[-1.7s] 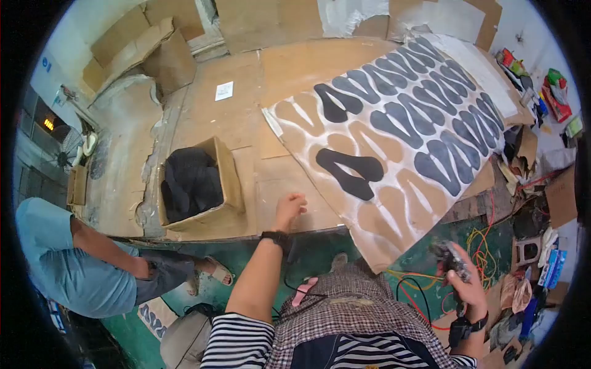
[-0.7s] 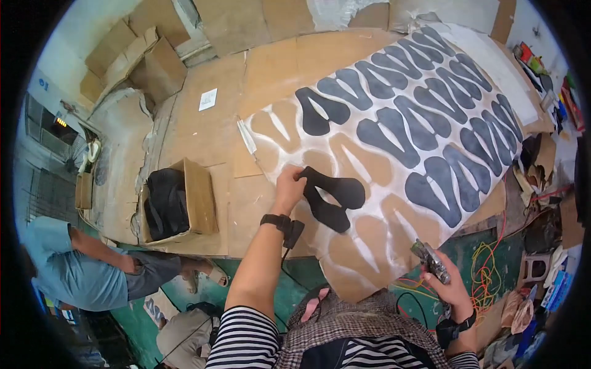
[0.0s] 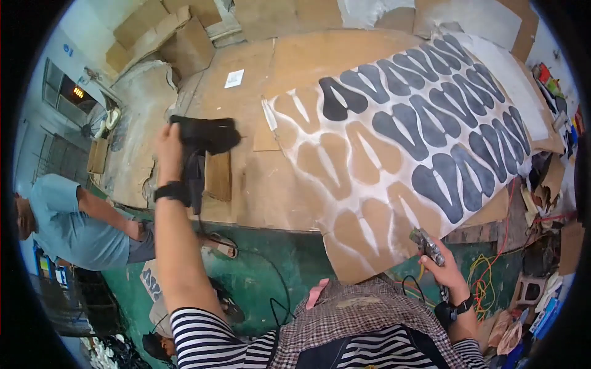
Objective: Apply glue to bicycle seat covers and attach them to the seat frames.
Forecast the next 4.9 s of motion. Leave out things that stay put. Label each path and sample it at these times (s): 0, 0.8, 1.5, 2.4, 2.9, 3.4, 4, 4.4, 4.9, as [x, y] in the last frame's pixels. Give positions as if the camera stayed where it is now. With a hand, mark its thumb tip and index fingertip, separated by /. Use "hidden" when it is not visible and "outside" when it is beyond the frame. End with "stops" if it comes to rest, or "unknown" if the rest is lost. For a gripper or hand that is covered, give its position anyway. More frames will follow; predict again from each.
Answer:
metal glue spray gun: [428, 247] [367, 224] [395, 183] [404, 160] [467, 182] [468, 200] [467, 202] [411, 202] [373, 219]
black forked seat cover piece: [207, 134] [198, 150] stops
black forked seat cover piece: [205, 135] [364, 198] [364, 164] [367, 158] [373, 151] stops
left hand: [176, 124]/[179, 125] [351, 207]/[359, 202] [340, 149]/[341, 148] [347, 131]/[344, 129] [368, 154]/[361, 138] [392, 186]/[384, 167] [391, 186]/[383, 167] [354, 155]/[353, 153] [368, 102]/[356, 99]
right hand: [422, 259]/[425, 240] [378, 232]/[362, 209] [397, 183]/[389, 181] [405, 156]/[402, 158] [473, 181]/[462, 177] [461, 207]/[459, 184] [460, 211]/[456, 188] [410, 213]/[414, 183] [385, 206]/[376, 189]

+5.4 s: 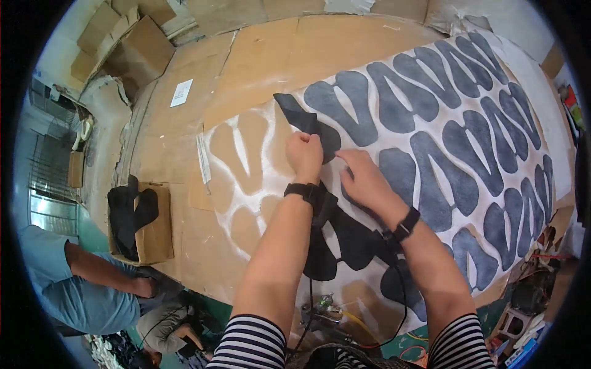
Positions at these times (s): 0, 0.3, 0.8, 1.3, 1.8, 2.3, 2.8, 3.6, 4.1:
metal glue spray gun: [325, 317] [325, 317] [325, 317] [325, 317] [325, 317] [323, 314] [323, 313] [330, 311] [426, 317]
black forked seat cover piece: [309, 126] [298, 129] [298, 133] [297, 133] [301, 133] [299, 135] [300, 134] [300, 129] [293, 133]
left hand: [313, 137]/[311, 141] [290, 150]/[289, 155] [290, 168]/[289, 171] [279, 175]/[280, 177] [273, 155]/[266, 155] [273, 159]/[270, 159] [276, 157]/[273, 157] [293, 155]/[294, 143] [316, 176]/[308, 154]
right hand: [343, 173]/[338, 153] [326, 161]/[315, 145] [329, 175]/[319, 160] [321, 229]/[323, 213] [311, 341]/[304, 333] [316, 345]/[312, 332] [318, 343]/[316, 331] [331, 333]/[328, 317] [389, 354]/[418, 286]

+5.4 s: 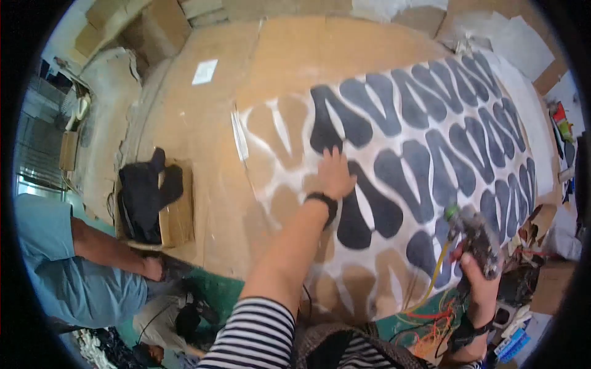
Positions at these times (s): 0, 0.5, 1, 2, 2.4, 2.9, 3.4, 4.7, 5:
metal glue spray gun: [475, 238] [484, 249] [470, 250] [465, 251] [464, 256] [469, 235] [467, 245] [468, 275] [476, 276]
left hand: [353, 178]/[341, 154] [350, 177]/[340, 156] [351, 185]/[342, 163] [347, 209]/[342, 184] stops
right hand: [463, 255]/[469, 231] [470, 264]/[477, 243] [455, 273]/[464, 238] [454, 273]/[460, 236] [452, 278]/[461, 243] [456, 260]/[464, 224] [453, 269]/[462, 230] [458, 297]/[469, 262] [467, 295]/[476, 262]

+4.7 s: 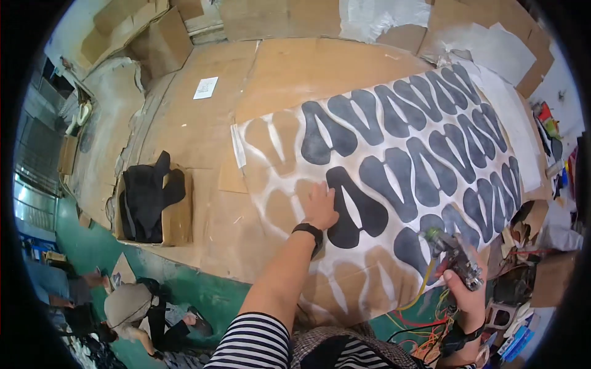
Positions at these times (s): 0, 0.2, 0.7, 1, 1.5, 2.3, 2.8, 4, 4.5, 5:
metal glue spray gun: [454, 257] [463, 259] [464, 244] [457, 236] [452, 243] [461, 257] [473, 255] [462, 262] [467, 281] [476, 287]
left hand: [335, 213]/[332, 189] [334, 213]/[331, 189] [334, 213]/[332, 189] [334, 214]/[332, 190] [335, 214]/[332, 189] [338, 224]/[334, 199] [343, 227]/[336, 202] [350, 236]/[348, 209] [365, 245]/[365, 222] [374, 251]/[372, 230]
right hand: [445, 274]/[452, 242] [454, 271]/[460, 243] [453, 262]/[460, 232] [446, 253]/[452, 222] [442, 262]/[447, 227] [449, 276]/[454, 243] [463, 272]/[468, 241] [452, 282]/[456, 247] [455, 302]/[462, 267] [467, 304]/[471, 275]

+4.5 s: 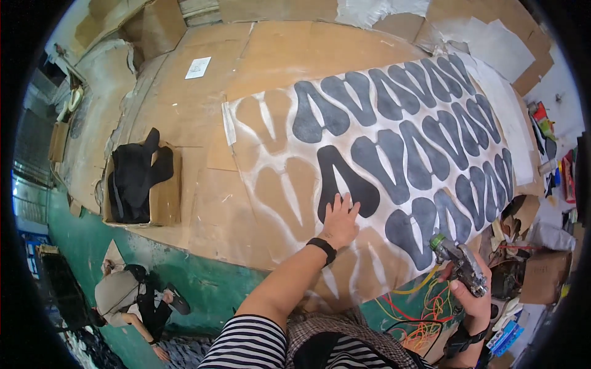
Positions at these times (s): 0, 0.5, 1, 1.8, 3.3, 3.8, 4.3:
metal glue spray gun: [462, 263] [471, 271] [474, 282] [478, 283] [473, 295] [482, 291] [481, 296]
left hand: [355, 227]/[356, 203] [365, 234]/[362, 213] [367, 236]/[360, 213] [365, 239]/[360, 214] [352, 250]/[347, 232] stops
right hand: [450, 284]/[456, 249] [462, 288]/[465, 259] [466, 298]/[469, 268] [469, 300]/[472, 272] [464, 312]/[468, 286] [471, 308]/[476, 279] [472, 313]/[476, 284]

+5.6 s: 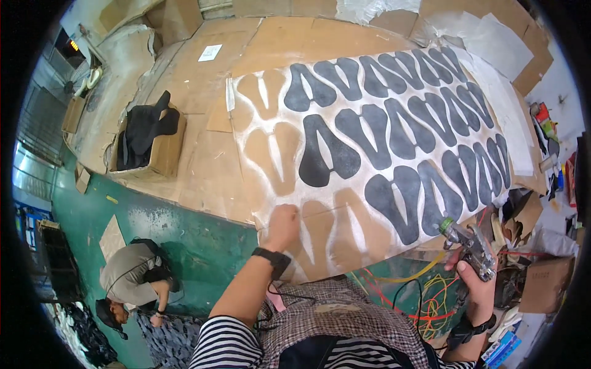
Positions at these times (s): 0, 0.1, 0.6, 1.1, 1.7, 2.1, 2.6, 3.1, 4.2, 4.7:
metal glue spray gun: [470, 247] [470, 248] [464, 236] [456, 240] [452, 253] [455, 271] [454, 279] [455, 284] [475, 268] [466, 267]
left hand: [296, 217]/[296, 213] [274, 219]/[274, 217] [220, 264]/[221, 264] [234, 257]/[236, 255] [239, 255]/[240, 255] [240, 257]/[241, 256] [246, 256]/[245, 257] [247, 252]/[247, 254] [252, 251]/[251, 252] [252, 256]/[251, 258]
right hand: [460, 264]/[463, 238] [460, 263]/[462, 238] [453, 253]/[457, 223] [444, 259]/[449, 226] [439, 272]/[444, 236] [441, 288]/[446, 257] [444, 298]/[450, 268] [446, 302]/[452, 270] [464, 285]/[470, 254] [454, 287]/[459, 255]

